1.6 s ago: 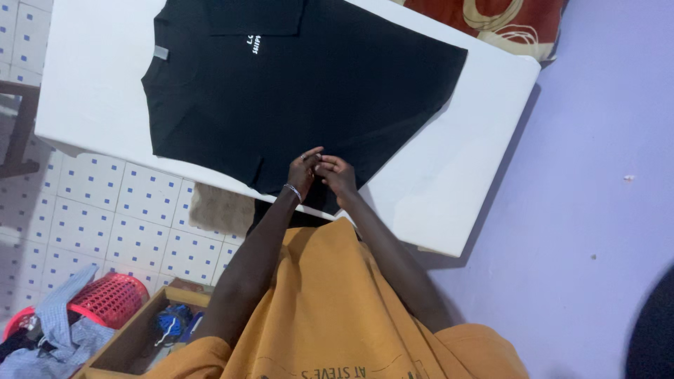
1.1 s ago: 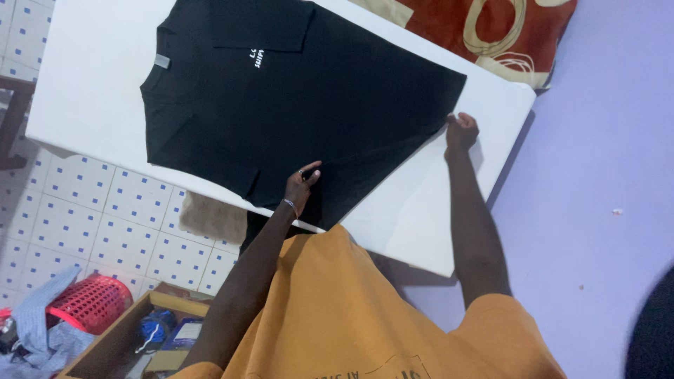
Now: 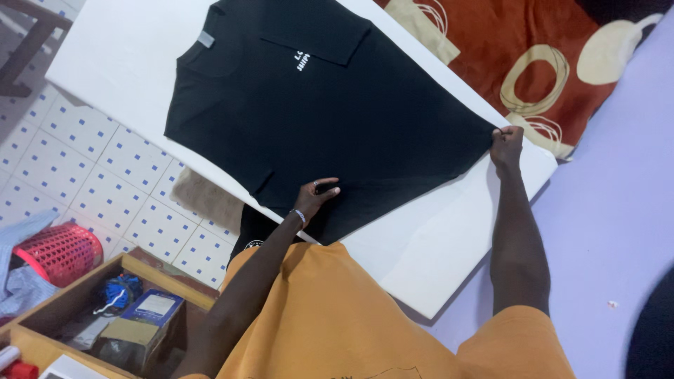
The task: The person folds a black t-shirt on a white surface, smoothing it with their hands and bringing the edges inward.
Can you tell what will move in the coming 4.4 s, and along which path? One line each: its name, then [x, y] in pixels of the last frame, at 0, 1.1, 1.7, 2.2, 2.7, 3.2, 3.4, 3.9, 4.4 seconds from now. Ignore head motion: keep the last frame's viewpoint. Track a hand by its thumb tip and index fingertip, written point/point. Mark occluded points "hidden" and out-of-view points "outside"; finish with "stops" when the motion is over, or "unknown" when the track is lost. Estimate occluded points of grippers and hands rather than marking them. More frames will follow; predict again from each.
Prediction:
black t-shirt: [321, 116] [306, 109] [275, 79] [276, 76] [282, 81] [290, 84] [296, 83] [297, 84] [288, 99]
left hand: [339, 191]/[339, 181] [282, 206]/[297, 195] [182, 130]/[197, 120] [175, 114]/[186, 109] [183, 121]/[191, 115] [188, 116]/[194, 115] [193, 114]/[196, 118] [210, 141]/[190, 136] [209, 144]/[198, 146]
right hand: [494, 127]/[503, 127] [493, 53]/[490, 53] outside outside outside outside [308, 45]/[325, 44] [302, 177]/[318, 183] [296, 188]/[305, 193]

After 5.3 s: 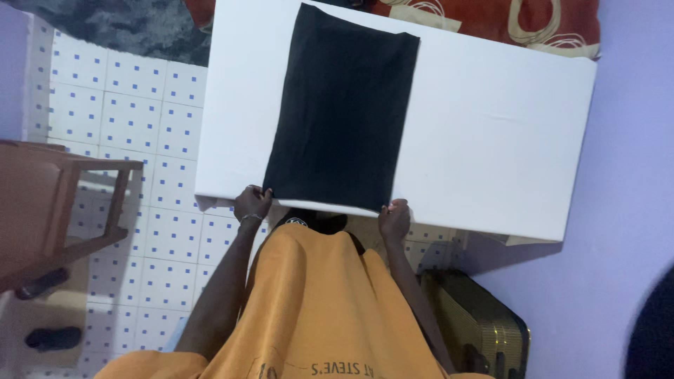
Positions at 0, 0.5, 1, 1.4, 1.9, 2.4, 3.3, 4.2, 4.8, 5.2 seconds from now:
black t-shirt: [342, 111] [342, 122] [340, 132] [339, 138] [331, 143] [332, 140] [328, 142] [328, 151] stops
left hand: [270, 191]/[261, 194] [272, 130]/[271, 130] [284, 85]/[279, 90] [277, 85]/[271, 91] [281, 59]/[275, 66] [288, 24]/[283, 33] [284, 10]/[282, 16] [339, 68]/[340, 42] [307, 40]/[291, 10] [314, 57]/[303, 26]
right hand: [386, 207]/[396, 203] [352, 165]/[366, 150] [346, 166]/[362, 149] [345, 166]/[361, 148] [342, 165]/[359, 147] [342, 158]/[359, 145] [401, 56]/[407, 58] [343, 63]/[357, 45] [377, 57]/[398, 40] [366, 65]/[380, 48]

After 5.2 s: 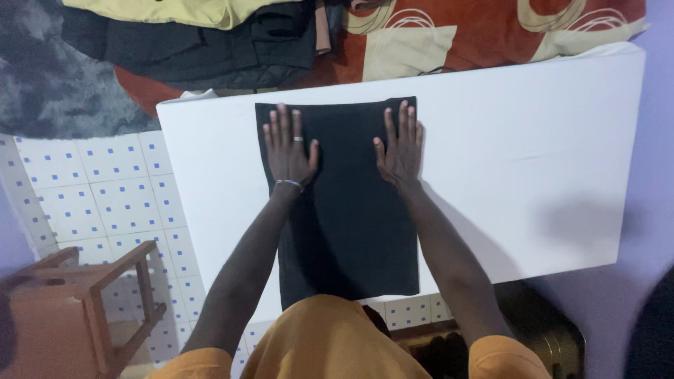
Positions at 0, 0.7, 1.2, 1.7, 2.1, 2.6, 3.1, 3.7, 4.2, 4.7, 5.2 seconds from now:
left hand: [315, 140]/[293, 110] [325, 173]/[312, 147] [321, 189]/[302, 163] [334, 249]/[318, 225] [325, 255]/[305, 234] [353, 286]/[345, 263] [329, 297]/[304, 280] [378, 294]/[376, 269] [380, 328]/[382, 303] [381, 323]/[377, 298] [341, 300]/[324, 279]
right hand: [379, 136]/[391, 109] [337, 181]/[339, 154] [406, 186]/[426, 163] [386, 251]/[398, 228] [415, 257]/[434, 238] [373, 287]/[379, 262] [424, 301]/[441, 279] [380, 301]/[382, 279] [378, 337]/[383, 313] [386, 334]/[387, 313] [391, 295]/[404, 272]

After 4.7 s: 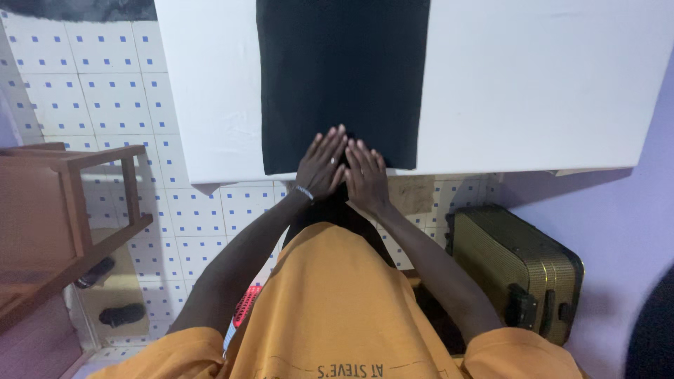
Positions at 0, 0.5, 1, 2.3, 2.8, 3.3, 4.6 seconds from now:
left hand: [345, 164]/[342, 135] [305, 133]/[288, 104] [297, 141]/[273, 113] [297, 41]/[274, 4] [298, 52]/[273, 12] [290, 97]/[264, 70] [344, 153]/[351, 138]
right hand: [348, 170]/[351, 148] [357, 130]/[372, 106] [385, 149]/[403, 125] [367, 52]/[390, 25] [366, 63]/[390, 34] [380, 84]/[399, 56] [402, 170]/[401, 145]

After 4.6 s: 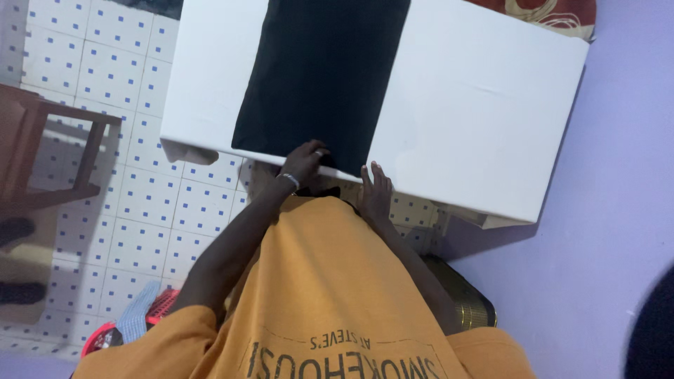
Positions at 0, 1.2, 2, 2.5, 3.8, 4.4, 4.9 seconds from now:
black t-shirt: [318, 76] [316, 94] [319, 92] [320, 91] [324, 54] [312, 41] [309, 33]
left hand: [316, 162]/[325, 151] [341, 194]/[355, 179] [334, 193]/[351, 172] [336, 187]/[353, 166] [344, 102]/[355, 98] [315, 73]/[326, 72] [283, 76]/[290, 73]
right hand: [362, 189]/[365, 167] [362, 171]/[369, 169] [367, 176]/[364, 180] [361, 176]/[359, 184] [395, 33]/[390, 30] outside outside

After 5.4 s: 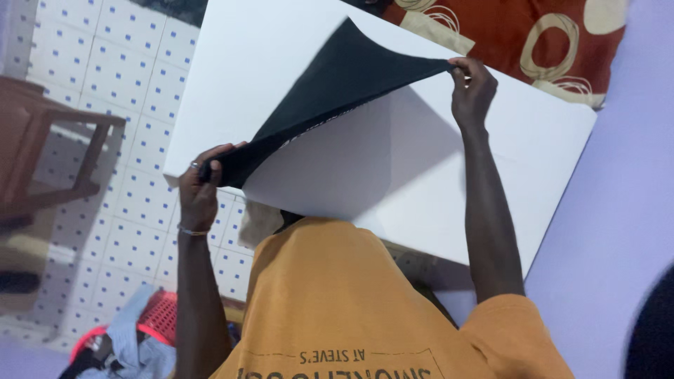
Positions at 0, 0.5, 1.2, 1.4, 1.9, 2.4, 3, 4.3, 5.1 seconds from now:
black t-shirt: [335, 93] [332, 176] [354, 156] [354, 145] [346, 132] [346, 132] [355, 149] [346, 172] [345, 173]
left hand: [217, 160]/[230, 147] [162, 152]/[184, 139] [263, 83]/[274, 81] [273, 59]/[282, 62] [276, 41]/[280, 50] [270, 48]/[269, 43] [265, 76]/[265, 69] [259, 173]/[255, 168] [251, 177]/[251, 174]
right hand: [455, 67]/[452, 60] [505, 205]/[508, 211] [481, 169]/[483, 171] [472, 141]/[474, 143] [451, 119]/[453, 115] [453, 113]/[454, 112] [469, 153]/[465, 150] [417, 216]/[426, 214] [416, 219]/[424, 215]

